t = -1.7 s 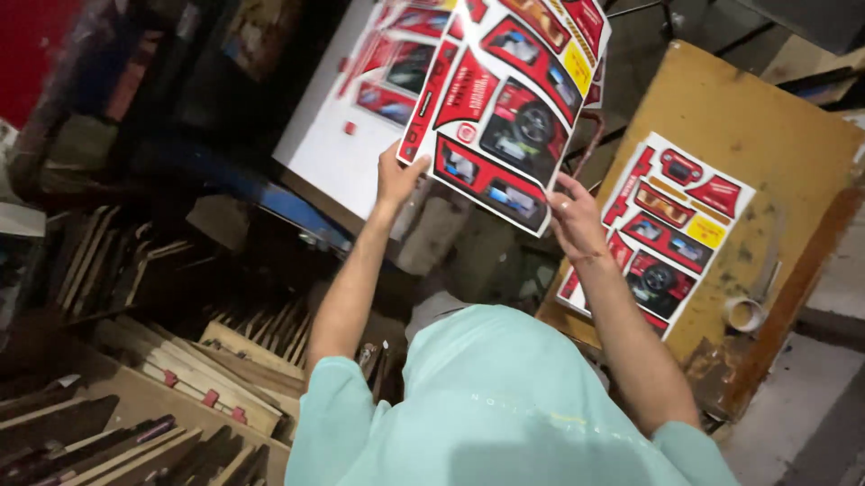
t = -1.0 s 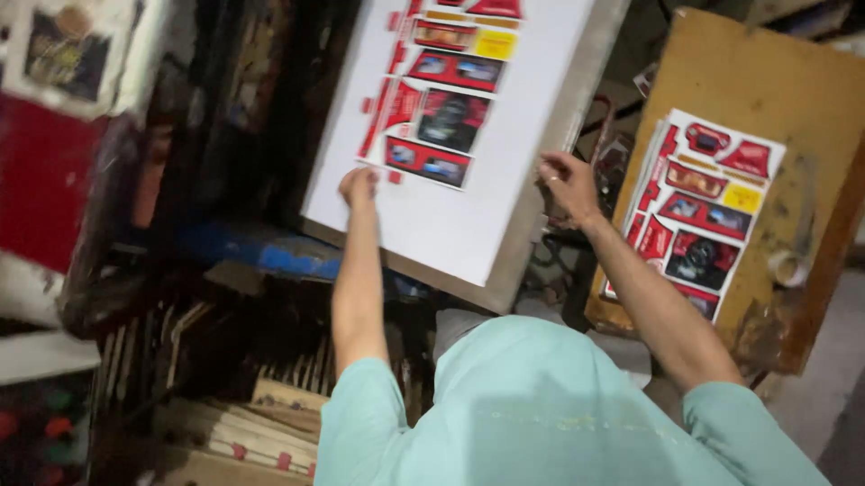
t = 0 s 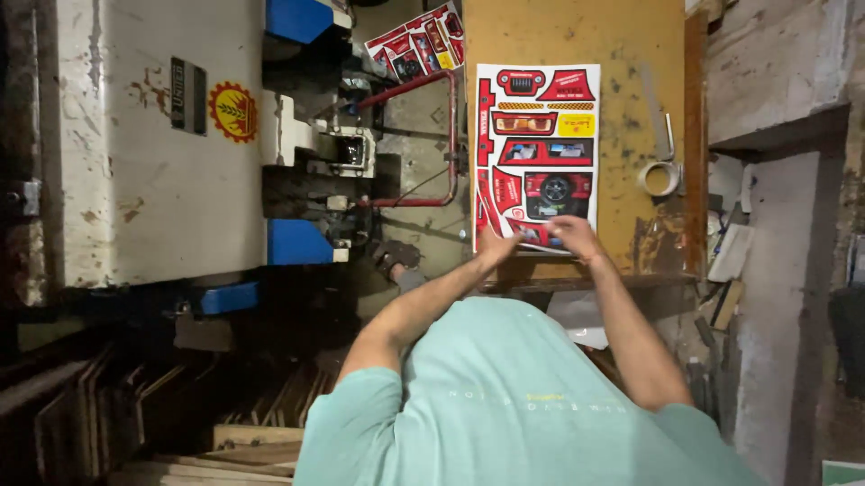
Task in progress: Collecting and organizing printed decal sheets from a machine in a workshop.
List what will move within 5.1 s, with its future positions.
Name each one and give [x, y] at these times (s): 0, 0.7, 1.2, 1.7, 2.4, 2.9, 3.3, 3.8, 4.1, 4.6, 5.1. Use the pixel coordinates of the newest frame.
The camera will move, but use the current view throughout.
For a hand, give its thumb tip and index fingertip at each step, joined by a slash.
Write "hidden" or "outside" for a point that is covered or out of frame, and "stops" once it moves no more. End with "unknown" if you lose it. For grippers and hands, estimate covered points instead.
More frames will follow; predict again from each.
red car decal sheet: [538, 158] [306, 76] [261, 102] [176, 95] [176, 95] [176, 95] [176, 95] hidden hidden hidden hidden
red car decal sheet: hidden [530, 144] [530, 144] [530, 144] [540, 153] [521, 145] [357, 88] [286, 94] [237, 87] hidden hidden
red car decal sheet: hidden hidden hidden hidden hidden hidden [511, 145] [511, 145] [511, 145] [542, 140] [520, 144]
left hand: [525, 232]/[515, 222] [290, 189]/[291, 184] [252, 182]/[247, 186] [216, 209]/[203, 201] [499, 250]/[490, 240] [502, 208]/[492, 196] [317, 184]/[310, 176] [261, 176]/[254, 180] [221, 183]/[211, 185] [410, 211]/[404, 199] [507, 206]/[496, 197]
right hand: [546, 225]/[548, 221] [417, 172]/[418, 148] [337, 167]/[347, 150] [472, 180]/[481, 181] [495, 232]/[503, 229] [559, 210]/[576, 193] [414, 176]/[413, 148] [352, 142]/[345, 129] [398, 137]/[403, 133] [492, 221]/[504, 219] [567, 222]/[579, 207]

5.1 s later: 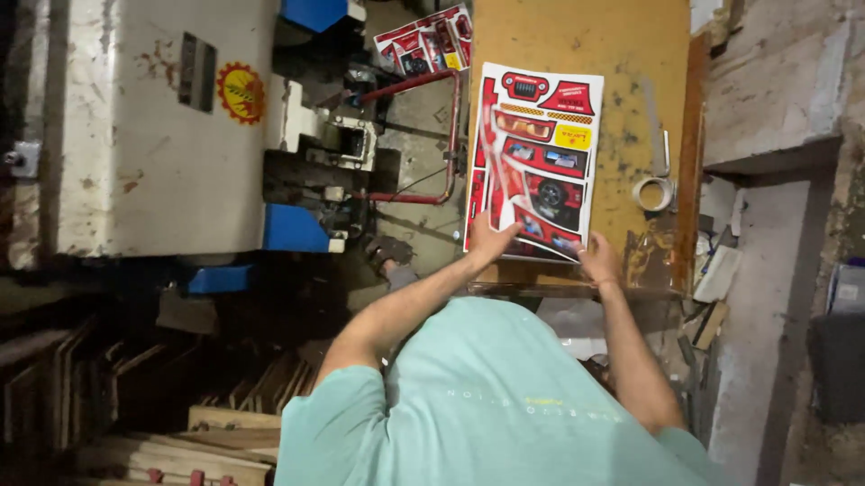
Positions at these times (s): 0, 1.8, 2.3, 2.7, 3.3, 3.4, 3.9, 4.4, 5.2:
red car decal sheet: [538, 165] hidden hidden hidden outside outside hidden hidden hidden
red car decal sheet: hidden [547, 156] [539, 152] [495, 122] [306, 59] [313, 61] [240, 66] stops
red car decal sheet: hidden hidden hidden [563, 149] [563, 149] [563, 149] [563, 149] [561, 159] [497, 124]
left hand: [518, 225]/[507, 214] [349, 194]/[344, 182] [515, 224]/[506, 219] [460, 182]/[459, 164] [267, 150]/[260, 149] [270, 145]/[262, 149] [228, 166]/[215, 166] [432, 217]/[428, 206] [459, 175]/[455, 152]
right hand: [572, 246]/[586, 233] [509, 218]/[506, 222] [550, 229]/[559, 220] [526, 212]/[518, 192] [354, 139]/[360, 124] [362, 137]/[367, 121] [438, 151]/[444, 149] [495, 228]/[507, 227] [534, 208]/[526, 186]

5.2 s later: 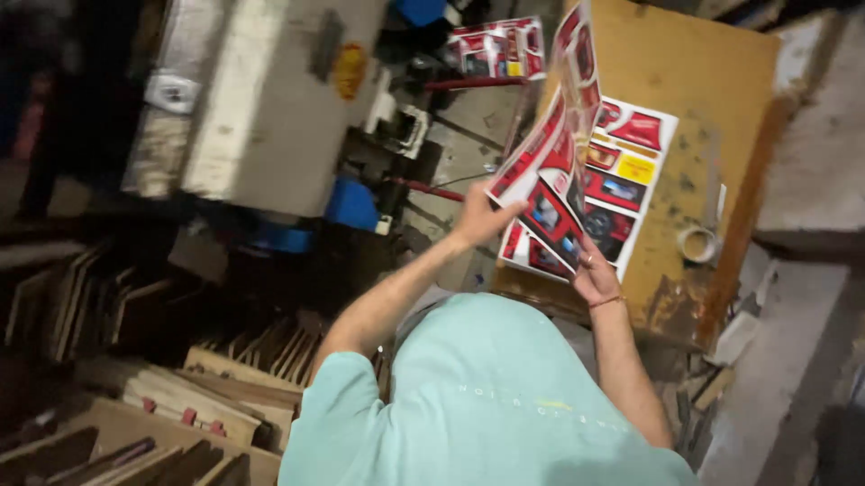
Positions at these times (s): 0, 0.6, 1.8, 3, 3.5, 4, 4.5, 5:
red car decal sheet: [554, 155] [390, 58] hidden hidden hidden hidden hidden hidden
red car decal sheet: [608, 189] [608, 189] [595, 187] [398, 48] [385, 49] hidden hidden hidden
red car decal sheet: hidden hidden hidden [572, 167] [572, 167] [567, 180] [574, 203] [504, 148]
left hand: [522, 204]/[521, 181] [311, 123]/[302, 126] [517, 257]/[519, 239] [318, 128]/[312, 128] [306, 127]/[300, 129] [339, 168]/[335, 154] [541, 270]/[532, 256] [469, 191]/[462, 174]
right hand: [578, 247]/[572, 223] [407, 134]/[418, 115] [533, 239]/[539, 241] [412, 133]/[422, 116] [445, 129]/[447, 115] [509, 240]/[534, 244] [555, 250]/[554, 252] [543, 227]/[539, 202]

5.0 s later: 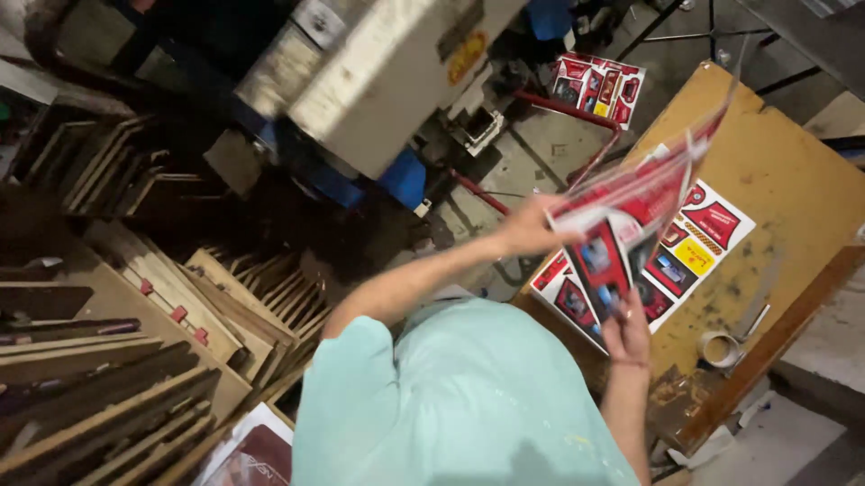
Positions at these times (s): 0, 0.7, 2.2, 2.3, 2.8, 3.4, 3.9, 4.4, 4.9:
red car decal sheet: [635, 216] [491, 37] hidden hidden outside hidden hidden hidden hidden
red car decal sheet: [669, 263] [669, 263] [630, 253] [640, 246] [555, 71] [519, 68] hidden hidden hidden
red car decal sheet: hidden hidden hidden [645, 237] [645, 237] [645, 237] [663, 258] [664, 256] [658, 223]
left hand: [580, 240]/[577, 220] [413, 87]/[405, 84] [620, 303]/[614, 287] [631, 297]/[628, 277] [439, 112]/[437, 104] [413, 86]/[406, 87] [446, 132]/[446, 123] [576, 311]/[580, 296] [615, 258]/[623, 240]
right hand: [618, 296]/[622, 270] [506, 140]/[519, 124] [633, 342]/[646, 336] [632, 337]/[635, 319] [546, 172]/[561, 155] [520, 133]/[525, 119] [555, 270]/[570, 282] [590, 282]/[591, 281] [624, 302]/[627, 278]

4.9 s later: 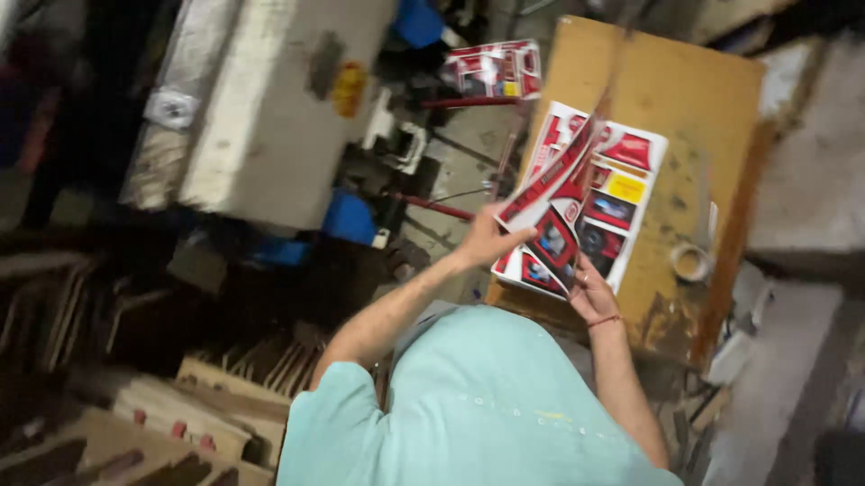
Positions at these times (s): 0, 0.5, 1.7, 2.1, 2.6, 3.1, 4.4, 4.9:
red car decal sheet: [561, 182] [362, 72] hidden hidden hidden outside hidden hidden
red car decal sheet: [604, 209] [604, 209] [591, 205] [576, 201] [544, 122] [408, 92] hidden hidden
red car decal sheet: hidden hidden hidden hidden [604, 207] [604, 207] [588, 196] [580, 174]
left hand: [530, 232]/[532, 212] [313, 153]/[306, 153] [457, 228]/[458, 211] [554, 265]/[549, 254] [461, 196]/[459, 178] [319, 142]/[312, 143] [531, 279]/[530, 261] [551, 220]/[552, 202]
right hand: [573, 264]/[569, 241] [407, 156]/[417, 139] [522, 256]/[530, 260] [581, 274]/[590, 265] [553, 232]/[552, 205] [409, 152]/[419, 137] [535, 249]/[538, 248] [585, 259]/[580, 237]

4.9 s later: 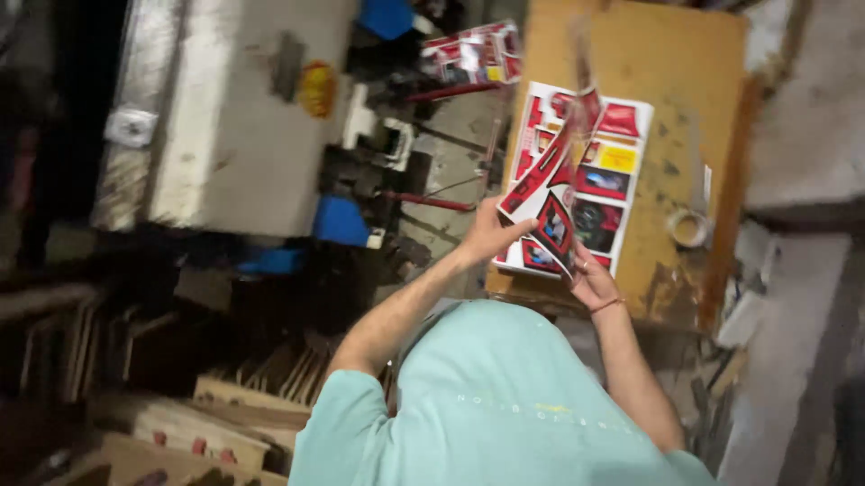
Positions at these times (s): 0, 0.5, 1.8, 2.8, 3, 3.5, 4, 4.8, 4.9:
red car decal sheet: [561, 169] [334, 66] hidden [215, 70] hidden hidden hidden hidden hidden
red car decal sheet: [597, 185] [597, 185] [584, 191] [435, 78] [382, 77] [363, 82] hidden hidden hidden
red car decal sheet: hidden hidden hidden [570, 180] [570, 180] [570, 180] [580, 196] [552, 189] [542, 164]
left hand: [531, 220]/[531, 202] [294, 163]/[288, 160] [476, 243]/[475, 230] [331, 172]/[322, 155] [297, 159]/[292, 158] [283, 156]/[278, 160] [286, 163]/[277, 149] [530, 237]/[524, 224] [517, 224]/[513, 208]
right hand: [575, 254]/[568, 232] [391, 160]/[399, 140] [520, 248]/[528, 250] [454, 185]/[458, 161] [395, 159]/[404, 142] [393, 150]/[390, 134] [496, 252]/[518, 255] [576, 267]/[582, 255] [565, 255]/[562, 238]

